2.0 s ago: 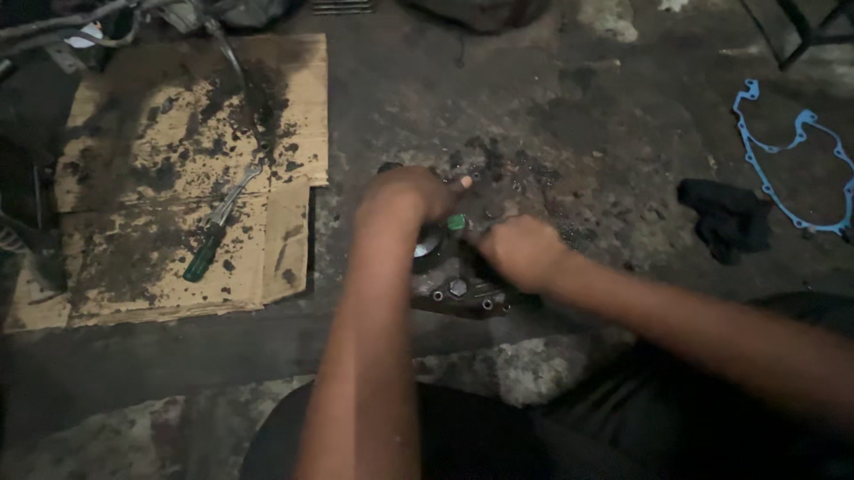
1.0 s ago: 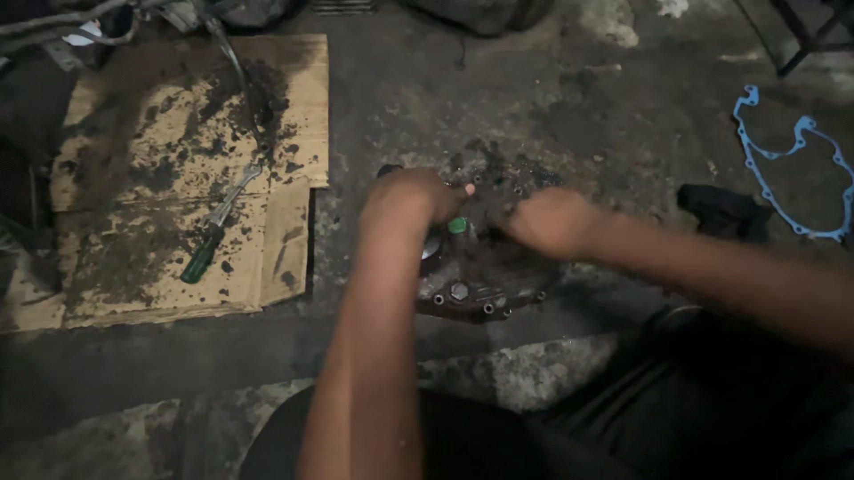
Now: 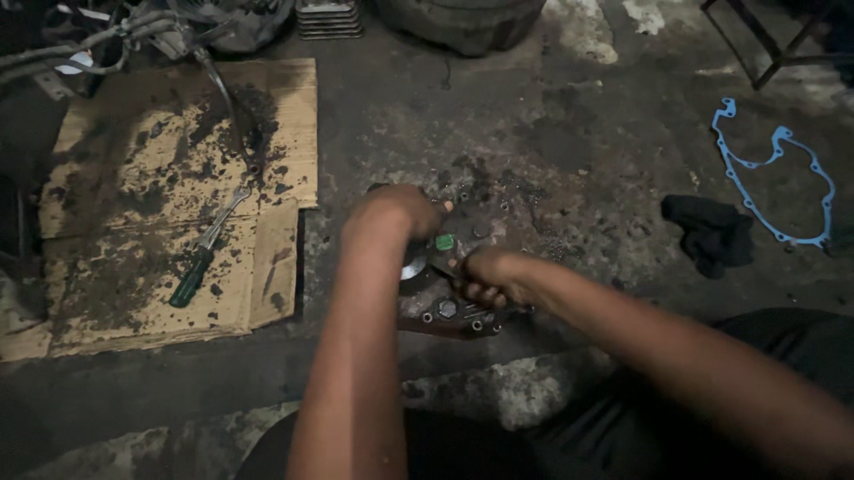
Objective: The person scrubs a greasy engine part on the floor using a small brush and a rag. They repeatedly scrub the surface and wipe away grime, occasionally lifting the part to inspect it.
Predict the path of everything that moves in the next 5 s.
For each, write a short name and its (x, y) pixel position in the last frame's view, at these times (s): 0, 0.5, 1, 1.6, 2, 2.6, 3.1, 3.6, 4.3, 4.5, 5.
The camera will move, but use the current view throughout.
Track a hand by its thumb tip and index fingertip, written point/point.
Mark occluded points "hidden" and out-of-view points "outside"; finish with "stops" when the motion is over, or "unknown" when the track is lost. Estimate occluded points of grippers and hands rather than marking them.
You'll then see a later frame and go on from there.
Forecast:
small flat metal-handled brush: (462, 280) (479, 270) (465, 277) (537, 221) (557, 251) (551, 234) (603, 198) (587, 202) (572, 215) (566, 217) (564, 221)
left hand: (450, 206)/(416, 212) (451, 206)/(418, 211) (450, 207)/(419, 214) (488, 213)/(482, 195) (530, 226)/(519, 215) (549, 195)/(541, 183) (361, 191)/(345, 180) (365, 231)/(333, 214) (350, 191)/(308, 191) (367, 196)/(343, 199) (309, 224)/(270, 209)
right hand: (463, 271)/(463, 285) (480, 250)/(482, 263) (457, 277)/(456, 285) (542, 207)/(536, 238) (549, 241)/(542, 265) (540, 245)/(533, 254) (596, 200)/(589, 221) (580, 210)/(572, 212) (565, 219)/(562, 210) (559, 224)/(559, 217) (558, 223)/(561, 216)

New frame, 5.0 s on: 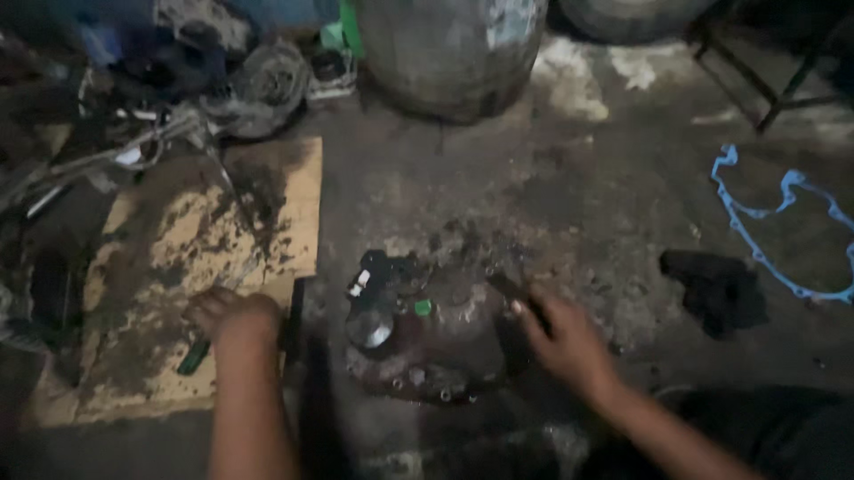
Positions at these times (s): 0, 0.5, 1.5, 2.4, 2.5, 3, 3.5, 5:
small flat metal-handled brush: (523, 299) (511, 306) (442, 328) (445, 331) (440, 332) (493, 262) (454, 325) (431, 327)
left hand: (280, 308)/(246, 295) (334, 252)/(290, 227) (380, 251)/(360, 273) (373, 250)/(359, 279) stops
right hand: (515, 302)/(522, 293) (507, 315)/(513, 305) (433, 343)/(422, 319) (429, 342)/(424, 321) (427, 345)/(423, 326) (477, 261)/(487, 231) (429, 329)/(426, 308) (423, 317)/(430, 316)

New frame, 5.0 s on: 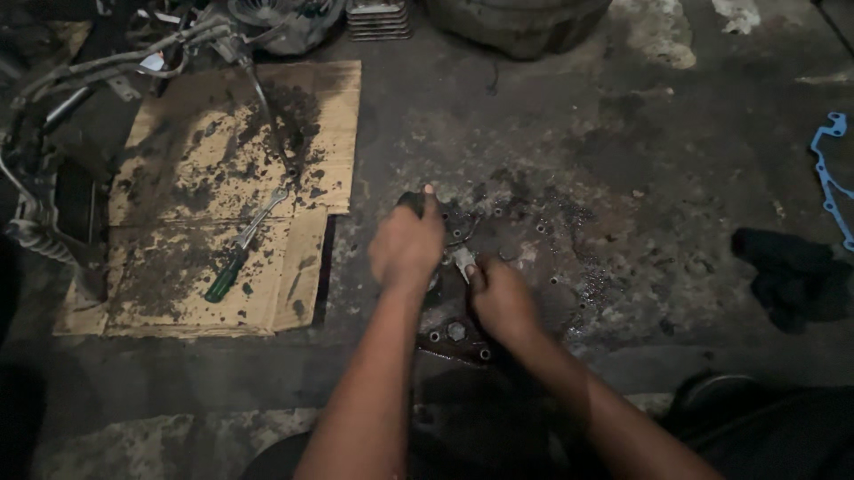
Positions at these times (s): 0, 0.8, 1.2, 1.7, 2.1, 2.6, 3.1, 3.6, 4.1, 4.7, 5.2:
small flat metal-handled brush: (478, 280) (478, 282) (487, 277) (493, 296) (480, 291) (470, 278) (529, 263) (526, 265) (524, 271) (534, 307) (539, 297)
right hand: (471, 269)/(478, 269) (477, 268)/(477, 287) (485, 254)/(486, 261) (482, 262)/(487, 289) (466, 262)/(480, 271) (470, 261)/(466, 266) (533, 266)/(521, 241) (539, 274)/(529, 266) (514, 270)/(519, 266) (518, 306)/(516, 286) (532, 315)/(511, 290)

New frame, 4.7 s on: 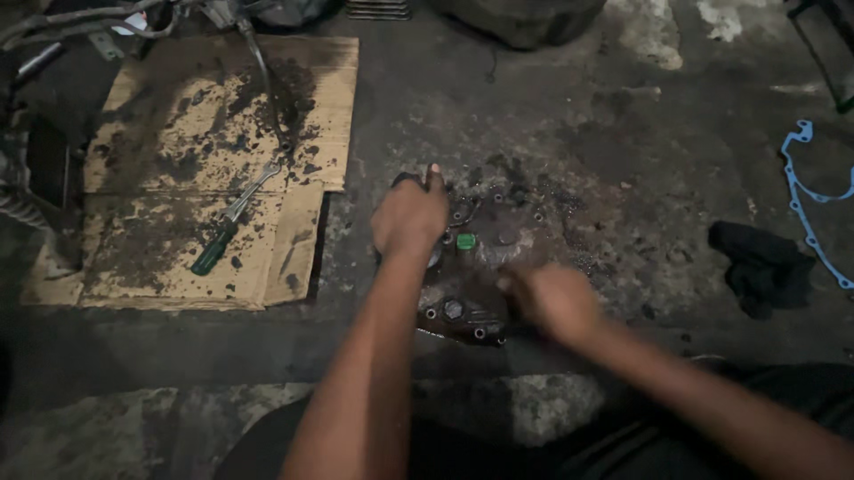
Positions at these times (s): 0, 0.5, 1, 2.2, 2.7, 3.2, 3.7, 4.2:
small flat metal-handled brush: (527, 291) (534, 280) (535, 282) (565, 289) (526, 274) (534, 278) (573, 266) (582, 255)
right hand: (511, 290)/(510, 270) (526, 297)/(507, 273) (532, 294)/(508, 280) (518, 292)/(519, 278) (491, 283)/(500, 276) (503, 286)/(509, 273) (538, 268)/(545, 259) (565, 262)/(568, 250)

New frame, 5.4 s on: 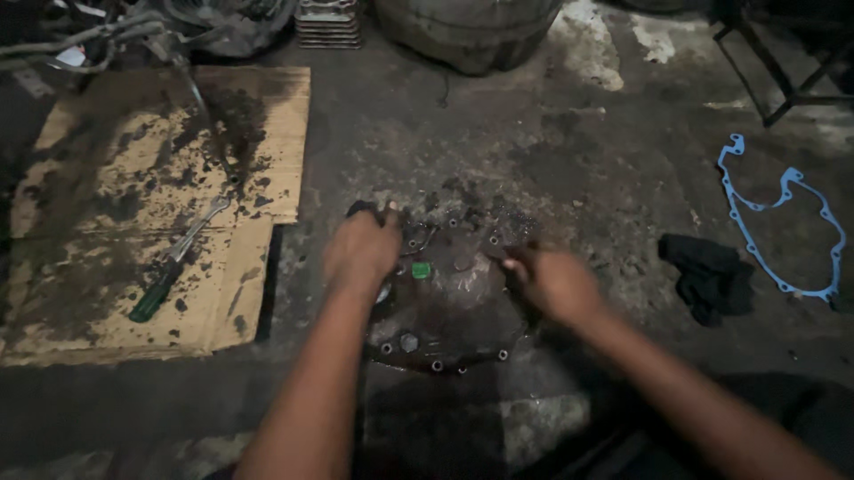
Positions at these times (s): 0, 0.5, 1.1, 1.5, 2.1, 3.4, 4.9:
small flat metal-handled brush: (526, 264) (499, 236) (501, 232) (507, 231) (507, 210) (488, 264) (512, 293)
right hand: (512, 263)/(509, 250) (496, 255)/(490, 248) (490, 249)/(473, 235) (492, 248)/(471, 238) (491, 233)/(472, 227) (478, 274)/(460, 258) (515, 297)/(494, 275)

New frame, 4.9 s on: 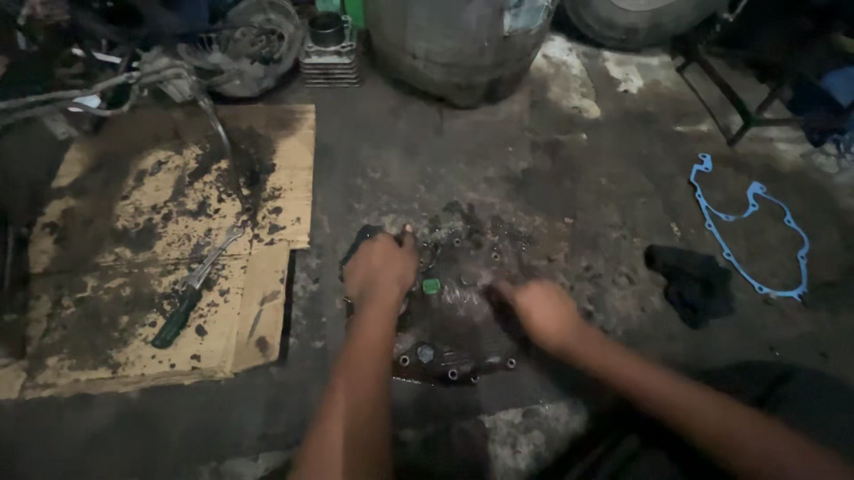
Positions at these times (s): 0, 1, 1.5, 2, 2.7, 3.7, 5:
small flat metal-handled brush: (514, 299) (519, 294) (510, 301) (527, 310) (478, 325) (543, 322) (507, 330)
right hand: (518, 302)/(496, 283) (525, 304)/(513, 278) (512, 313)/(499, 295) (532, 321)/(514, 305) (479, 330)/(460, 320) (548, 329)/(521, 308) (517, 336)/(490, 322)

